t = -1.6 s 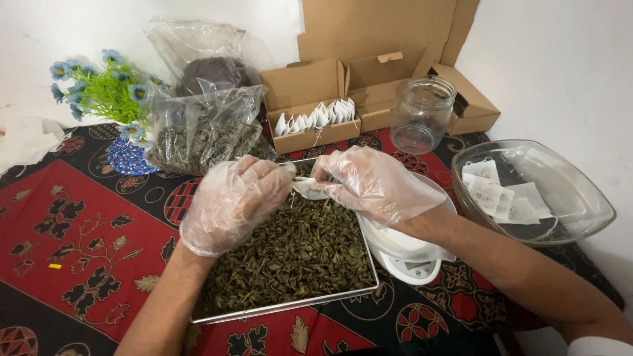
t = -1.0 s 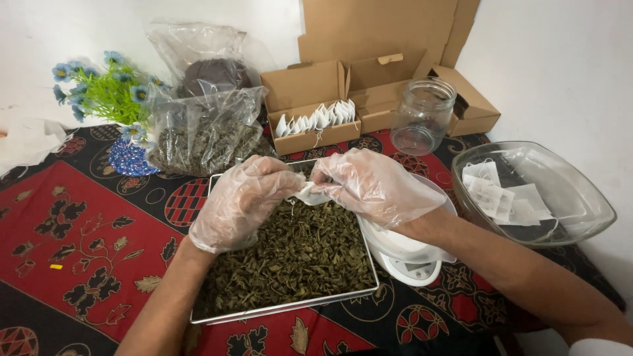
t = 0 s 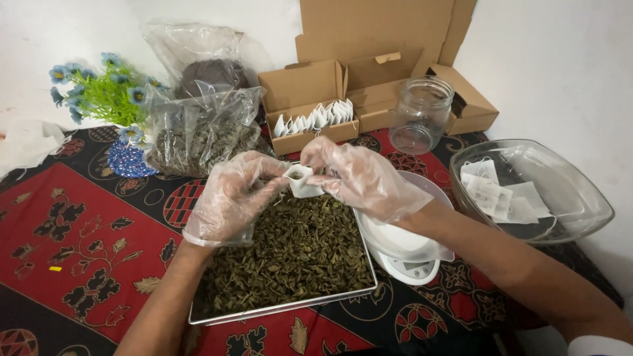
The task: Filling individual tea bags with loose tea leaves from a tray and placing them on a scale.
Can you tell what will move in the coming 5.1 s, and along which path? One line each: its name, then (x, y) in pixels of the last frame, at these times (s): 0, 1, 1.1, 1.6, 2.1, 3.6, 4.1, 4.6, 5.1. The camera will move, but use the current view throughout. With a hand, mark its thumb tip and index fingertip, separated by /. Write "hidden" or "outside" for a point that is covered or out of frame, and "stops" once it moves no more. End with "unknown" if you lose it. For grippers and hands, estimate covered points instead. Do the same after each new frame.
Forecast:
white drawstring tea bag: (303, 182) (303, 187) (302, 188) (307, 199) (300, 193) (297, 174) (297, 177) (300, 177) (301, 182)
left hand: (287, 176)/(290, 173) (284, 185)/(291, 183) (280, 184)/(291, 180) (292, 193)/(297, 187) (302, 207)/(302, 199) (291, 213)/(287, 208) (290, 215)/(288, 213) (274, 171)/(277, 167) (281, 177)/(283, 168)
right hand: (323, 182)/(302, 166) (319, 189)/(305, 182) (318, 189)/(305, 183) (321, 197)/(312, 192) (321, 193)/(324, 191) (319, 172)/(310, 171) (323, 175)/(312, 173) (322, 176)/(314, 175) (323, 179)/(309, 179)

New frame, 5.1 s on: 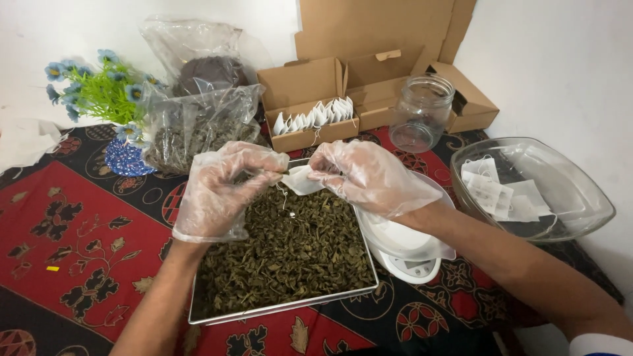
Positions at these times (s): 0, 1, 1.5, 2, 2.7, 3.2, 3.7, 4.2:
white drawstring tea bag: (302, 180) (303, 182) (303, 182) (302, 186) (296, 187) (303, 195) (301, 196) (300, 191)
left hand: (282, 175)/(283, 166) (290, 183)/(287, 165) (292, 180)/(286, 172) (288, 178)/(285, 175) (289, 183)/(293, 180) (293, 186)/(292, 183) (291, 185)/(294, 182) (298, 192)/(300, 175)
right hand: (324, 177)/(310, 178) (321, 173)/(314, 176) (322, 175)/(302, 159) (316, 181)/(300, 173) (315, 188)/(305, 182) (316, 181)/(305, 183) (323, 184)/(314, 183) (324, 185)/(314, 182)

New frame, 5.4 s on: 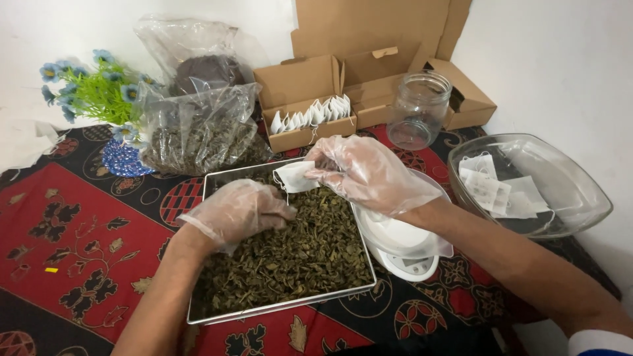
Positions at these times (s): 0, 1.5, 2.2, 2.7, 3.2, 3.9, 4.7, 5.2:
white drawstring tea bag: (296, 177) (300, 190) (299, 193) (302, 184) (295, 186) (292, 191) (295, 189) (298, 189)
left hand: (285, 220)/(293, 214) (292, 182)/(291, 178) (293, 185)/(290, 180) (292, 179)/(290, 174) (285, 173)/(288, 174) (282, 178)/(292, 177) (299, 198)/(300, 190) (305, 203)/(303, 194)
right hand: (321, 172)/(315, 171) (314, 189)/(307, 182) (310, 193)/(307, 187) (323, 175)/(311, 175) (313, 179)/(297, 169) (319, 185)/(303, 180) (314, 191)/(303, 184) (315, 178)/(297, 162)

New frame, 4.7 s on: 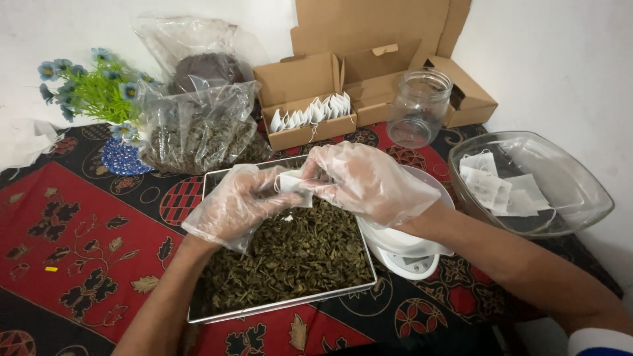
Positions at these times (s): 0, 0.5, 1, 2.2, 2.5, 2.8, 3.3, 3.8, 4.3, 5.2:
white drawstring tea bag: (295, 188) (298, 188) (292, 191) (350, 178) (400, 201) (401, 214) stops
left hand: (299, 197)/(300, 189) (304, 202)/(302, 193) (301, 204)/(305, 188) (291, 184)/(298, 177) (289, 187)/(294, 180) (290, 187)/(294, 182) (290, 186)/(294, 178) (290, 186)/(295, 178) (290, 186)/(293, 178) (293, 178)/(293, 183)
right hand: (313, 190)/(303, 183) (314, 176)/(297, 161) (310, 183)/(298, 175) (374, 167)/(353, 170) (411, 182)/(394, 185) (393, 179)/(388, 175) (401, 167)/(388, 163) (401, 170)/(390, 167) (398, 169)/(388, 170) (402, 211)/(390, 179)

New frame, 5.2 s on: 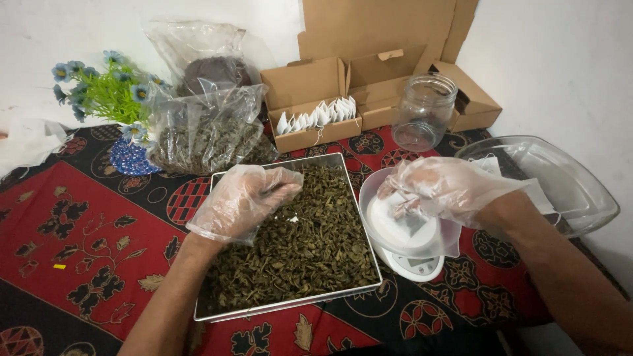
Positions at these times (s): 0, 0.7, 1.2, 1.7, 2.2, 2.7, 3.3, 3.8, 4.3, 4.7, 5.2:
white drawstring tea bag: (408, 217) (357, 194) (310, 213) (302, 188) (281, 109) (278, 118) (277, 124) (277, 125) hidden hidden hidden
left hand: (299, 179)/(299, 184) (308, 227)/(322, 186) (314, 217)/(325, 205) (307, 207)/(303, 200) (299, 198)/(295, 198) (300, 201)/(296, 198) (303, 201)/(290, 203) (303, 199)/(292, 199) (305, 197)/(289, 203) stops
right hand: (406, 214)/(394, 182) (378, 183)/(364, 179) (354, 218)/(326, 185) (316, 184)/(308, 185) (275, 89)/(273, 97) (279, 110)/(281, 125) (277, 124)/(278, 133) (281, 124)/(279, 124) (285, 123)/(290, 120) (280, 129)/(286, 126) (278, 116)/(283, 120)

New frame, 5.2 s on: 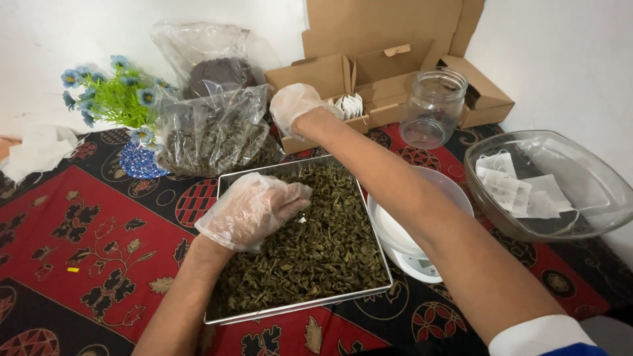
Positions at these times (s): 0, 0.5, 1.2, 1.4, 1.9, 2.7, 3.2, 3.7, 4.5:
open cardboard box of filled tea bags: (316, 104) (316, 104) (316, 104) (319, 104) (315, 112) (316, 119) stops
left hand: (315, 200)/(295, 204) (314, 201)/(300, 200) (315, 200)/(294, 203) (315, 201)/(299, 203) (308, 187)/(296, 197) (288, 149)/(285, 130) (292, 146)/(296, 138) (292, 143)/(282, 140) (288, 143)/(283, 145)
right hand: (284, 116)/(290, 120) (284, 119)/(286, 123) (334, 124)/(337, 125) (339, 129)/(341, 124) (336, 134)/(337, 132) (327, 135)/(321, 122) (315, 149)/(302, 121) (296, 148)/(295, 134) (303, 141)/(301, 140)

